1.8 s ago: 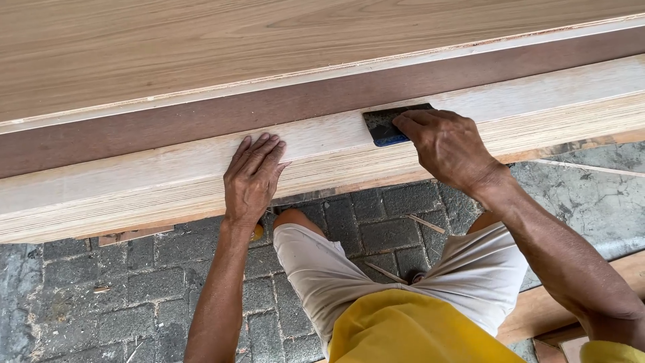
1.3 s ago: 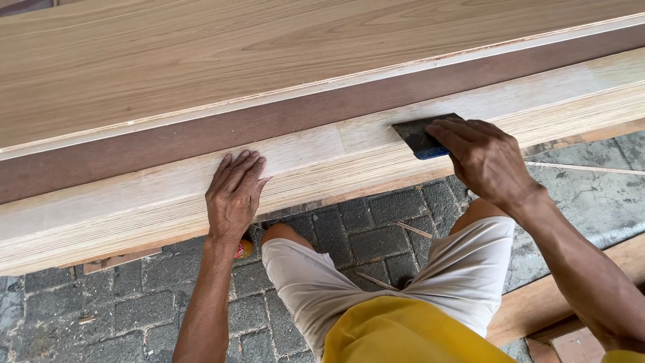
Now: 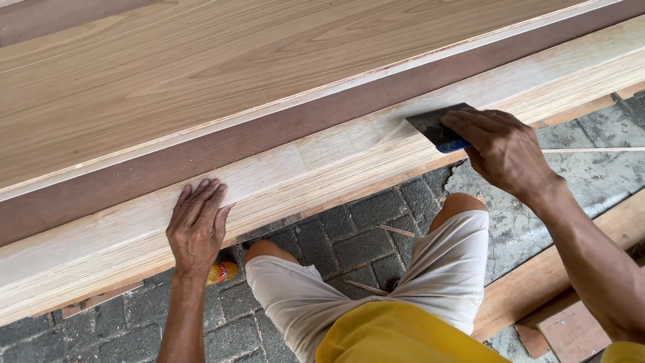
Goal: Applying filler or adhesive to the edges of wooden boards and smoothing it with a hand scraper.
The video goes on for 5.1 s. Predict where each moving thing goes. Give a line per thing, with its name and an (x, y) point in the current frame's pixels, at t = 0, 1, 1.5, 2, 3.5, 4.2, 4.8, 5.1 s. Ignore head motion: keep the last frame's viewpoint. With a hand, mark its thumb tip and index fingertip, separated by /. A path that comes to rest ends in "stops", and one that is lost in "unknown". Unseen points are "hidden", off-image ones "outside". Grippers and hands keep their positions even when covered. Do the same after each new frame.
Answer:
metal scraper with blue grip: (442, 128) (443, 139) (484, 96) (479, 92) (515, 76) (538, 93) (586, 154) (511, 180)
left hand: (231, 202)/(224, 187) (229, 202)/(223, 188) (230, 201)/(224, 188) (229, 201)/(224, 188) (228, 198)/(220, 185) (223, 202)/(218, 190) (226, 203)/(219, 187) (219, 209)/(214, 191)
right hand: (462, 140)/(444, 118) (473, 138)/(446, 131) (505, 107)/(485, 87) (496, 100)/(478, 82) (543, 81)/(517, 65) (570, 94)/(537, 82) (583, 169)/(577, 160) (504, 199)/(509, 182)

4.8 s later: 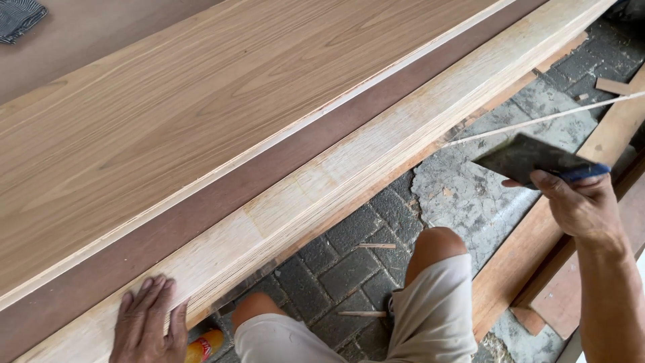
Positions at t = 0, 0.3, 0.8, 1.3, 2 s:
metal scraper with blue grip: (536, 163) (475, 203) (239, 299) (224, 253) (237, 281)
left hand: (183, 299)/(170, 284) (177, 308)/(165, 290) (126, 346)/(104, 334) (123, 342)/(114, 329) (118, 342)/(109, 330)
right hand: (537, 177)/(529, 171) (473, 224)/(473, 205) (275, 305)/(230, 292) (243, 257)/(219, 249) (259, 289)/(238, 281)

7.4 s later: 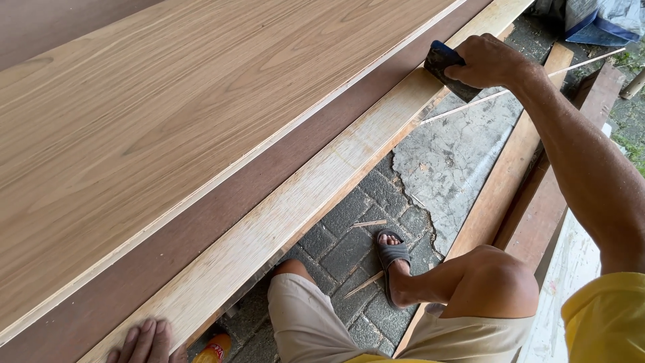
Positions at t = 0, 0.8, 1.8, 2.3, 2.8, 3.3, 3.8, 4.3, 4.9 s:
metal scraper with blue grip: (450, 72) (390, 128) (274, 239) (272, 232) (313, 215) (346, 165) (498, 37) (443, 52) outside
right hand: (447, 71)/(463, 72) (387, 128)/(410, 133) (275, 241)/(294, 246) (290, 236)/(275, 230) (341, 221)/(305, 221) (378, 176)/(344, 177) (506, 31)/(498, 31) (451, 57)/(461, 75) outside/(195, 351)

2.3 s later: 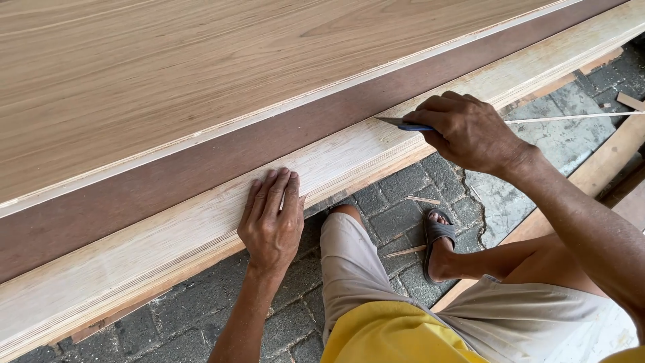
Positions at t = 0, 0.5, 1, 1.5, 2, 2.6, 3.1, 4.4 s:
metal scraper with blue grip: (405, 124) (443, 119) (463, 102) (635, 27) (568, 35) (340, 182) (434, 258) (421, 272)
right hand: (421, 130)/(408, 123) (461, 134)/(441, 117) (487, 120)/(460, 110) outside/(636, 21) (576, 41)/(580, 61) (358, 192)/(348, 177) (448, 266)/(445, 283) (430, 268)/(424, 257)

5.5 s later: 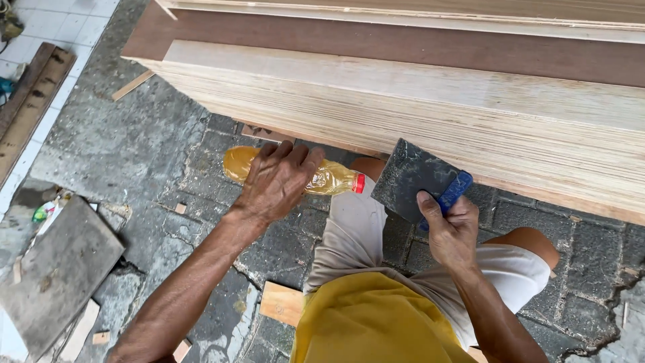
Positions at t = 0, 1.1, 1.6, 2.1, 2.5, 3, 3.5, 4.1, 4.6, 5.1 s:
metal scraper with blue grip: (419, 184) (386, 186) (349, 180) (392, 182) (364, 235) (304, 232) (307, 170) (276, 77) (288, 69) (288, 72)
yellow glue bottle with red cap: (292, 171) (286, 167) (312, 155) (332, 168) (325, 165) (317, 162) (311, 160) (300, 155) stops
left hand: (297, 172)/(314, 159) (294, 159)/(306, 151) (307, 176)/(302, 156) (334, 179)/(336, 166) (329, 177)/(331, 161) (319, 172)/(322, 155) (316, 173)/(317, 157) (233, 124)/(233, 118) (234, 79)/(235, 65) (230, 77)/(231, 71)
right hand: (427, 197)/(422, 194) (396, 200)/(390, 198) (362, 193)/(352, 175) (386, 194)/(416, 172) (353, 253)/(332, 263) (296, 242)/(304, 239) (296, 178)/(313, 171) (284, 98)/(271, 69) (291, 81)/(289, 68) (291, 86)/(289, 71)

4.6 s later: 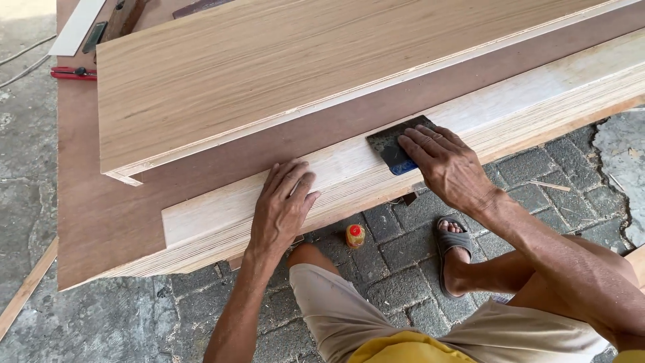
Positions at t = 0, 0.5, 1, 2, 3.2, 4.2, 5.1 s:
metal scraper with blue grip: (401, 144) (400, 148) (398, 144) (446, 123) (493, 103) (534, 89) (565, 121)
left hand: (317, 195)/(312, 179) (318, 195)/(317, 187) (319, 192)/(318, 182) (321, 186)/(320, 180) (327, 186)/(319, 173) (329, 180)/(322, 168) (327, 185)/(320, 173)
right hand: (416, 153)/(401, 143) (417, 158)/(401, 146) (415, 157)/(398, 144) (460, 132)/(444, 123) (525, 112)/(493, 95) (563, 98)/(535, 79) (597, 118)/(559, 110)

